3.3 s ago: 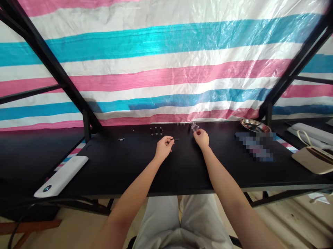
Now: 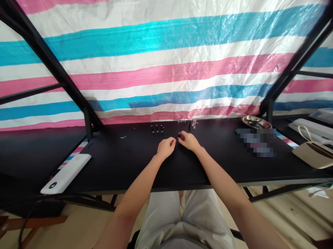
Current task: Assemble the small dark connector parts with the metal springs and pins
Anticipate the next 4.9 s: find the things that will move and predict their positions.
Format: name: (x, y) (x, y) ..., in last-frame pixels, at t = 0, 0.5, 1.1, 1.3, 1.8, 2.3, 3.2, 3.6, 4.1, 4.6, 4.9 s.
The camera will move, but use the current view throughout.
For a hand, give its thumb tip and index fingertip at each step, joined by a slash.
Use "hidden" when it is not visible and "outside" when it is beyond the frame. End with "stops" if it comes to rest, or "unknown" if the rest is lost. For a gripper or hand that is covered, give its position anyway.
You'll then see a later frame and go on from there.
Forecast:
small dark connector: (180, 136) (177, 130) (167, 128) stops
left hand: (174, 141)/(176, 143) (168, 141)/(167, 144) (171, 143)/(169, 146) (171, 143)/(169, 146) (172, 143)/(170, 146) (174, 143)/(173, 147) (177, 143)/(177, 145) (188, 137)/(189, 128) (191, 129)/(191, 123) (188, 128)/(189, 127) (188, 128)/(189, 129)
right hand: (179, 139)/(180, 138) (176, 134)/(178, 134) (167, 132)/(168, 131) (167, 132)/(167, 132) (172, 129)/(174, 130) (194, 127)/(197, 127) (195, 129)/(196, 130) stops

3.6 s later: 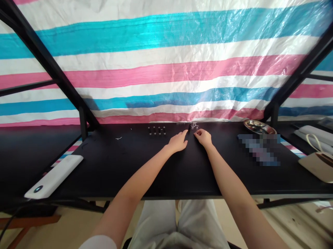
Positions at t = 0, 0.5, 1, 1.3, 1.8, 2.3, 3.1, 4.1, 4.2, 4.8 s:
small dark connector: (189, 129) (190, 128) (188, 129) (188, 130) (186, 131) (183, 133) (172, 139) (174, 142) stops
small metal pin: (195, 133) (195, 133) (195, 133) (195, 133) (195, 134) (194, 133) (182, 139) (181, 143) (181, 143) (179, 142)
left hand: (187, 141)/(188, 131) (191, 133)/(191, 126) (188, 131)/(189, 130) (187, 131)/(188, 132) (187, 133)/(186, 132) (183, 134)/(184, 133) (173, 141)/(174, 138) (177, 143)/(177, 142) stops
right hand: (195, 134)/(197, 134) (195, 133)/(196, 134) (195, 133)/(196, 134) (195, 133)/(196, 134) (195, 134)/(196, 135) (195, 134)/(196, 135) (183, 144)/(184, 144) (182, 147)/(183, 148) (182, 147)/(183, 148) (182, 144)/(179, 142)

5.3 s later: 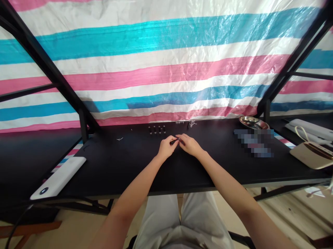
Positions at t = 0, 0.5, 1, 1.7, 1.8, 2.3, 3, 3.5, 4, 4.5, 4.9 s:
small dark connector: (175, 140) (176, 138) (177, 136) (179, 137) (179, 138) (178, 141) (177, 133) (170, 128) stops
left hand: (178, 142)/(178, 141) (177, 140)/(175, 136) (174, 137)/(173, 138) (176, 139)/(175, 139) (176, 139)/(175, 139) (175, 139)/(174, 139) (162, 133)/(162, 135) stops
right hand: (180, 142)/(176, 137) (180, 141)/(177, 139) (182, 139)/(180, 137) (181, 140)/(179, 135) (181, 140)/(178, 135) (179, 143)/(177, 141) (177, 136)/(175, 134) (170, 132)/(171, 132) stops

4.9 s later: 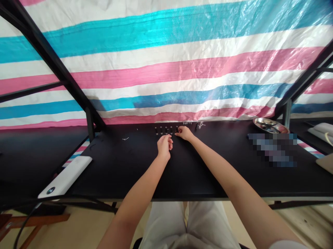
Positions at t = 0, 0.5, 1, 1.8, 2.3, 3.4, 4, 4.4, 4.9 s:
small dark connector: (196, 127) (196, 127) (196, 127) (197, 126) (185, 136) (183, 141) stops
left hand: (170, 135)/(170, 137) (169, 135)/(169, 137) (169, 136)/(169, 137) (170, 135)/(171, 137) (181, 138)/(181, 134) (180, 137)/(178, 138) (182, 138)/(179, 138) (184, 140)/(181, 140) (185, 143)/(183, 142)
right hand: (176, 135)/(179, 134) (180, 137)/(182, 134) (198, 136)/(202, 135) (195, 127)/(198, 129) (185, 137)/(189, 141) (184, 146)/(185, 148) (184, 147)/(186, 148) (184, 147)/(187, 149) (186, 145)/(185, 142)

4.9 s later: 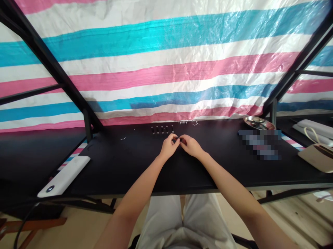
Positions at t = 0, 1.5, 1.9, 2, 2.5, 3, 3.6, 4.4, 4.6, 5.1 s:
small dark connector: (179, 138) (177, 128) stops
left hand: (179, 140)/(178, 140) (171, 135)/(171, 138) (174, 136)/(174, 140) (178, 139)/(176, 143) (178, 140)/(177, 145) (178, 140)/(176, 145) (178, 140)/(177, 145) (169, 135)/(170, 139) stops
right hand: (181, 143)/(179, 140) (177, 133)/(178, 132) (192, 129)/(192, 128) (211, 128)/(211, 125) (232, 133)/(239, 125) (216, 134)/(218, 127) (214, 135)/(213, 131) (185, 133)/(183, 128) (178, 132)/(179, 128) (178, 131)/(178, 130)

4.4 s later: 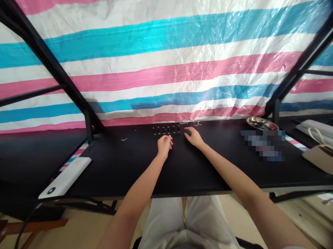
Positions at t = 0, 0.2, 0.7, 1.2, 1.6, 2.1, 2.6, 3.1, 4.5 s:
small dark connector: (179, 129) (179, 129) (180, 129) (184, 134) (183, 136) (183, 135) (182, 136) (186, 133) (180, 137)
left hand: (171, 136)/(171, 140) (170, 136)/(171, 139) (171, 136)/(172, 140) (177, 135)/(178, 137) (179, 136)/(179, 139) (178, 137)/(177, 136) (178, 137)/(177, 137) (176, 136)/(176, 137) (180, 137)/(178, 136)
right hand: (186, 133)/(184, 129) (180, 132)/(180, 128) (180, 132)/(179, 131) (186, 136)/(182, 133) (186, 137)/(181, 134) (188, 135)/(184, 131) (186, 136)/(185, 134) (192, 132)/(191, 131) (183, 140)/(180, 138)

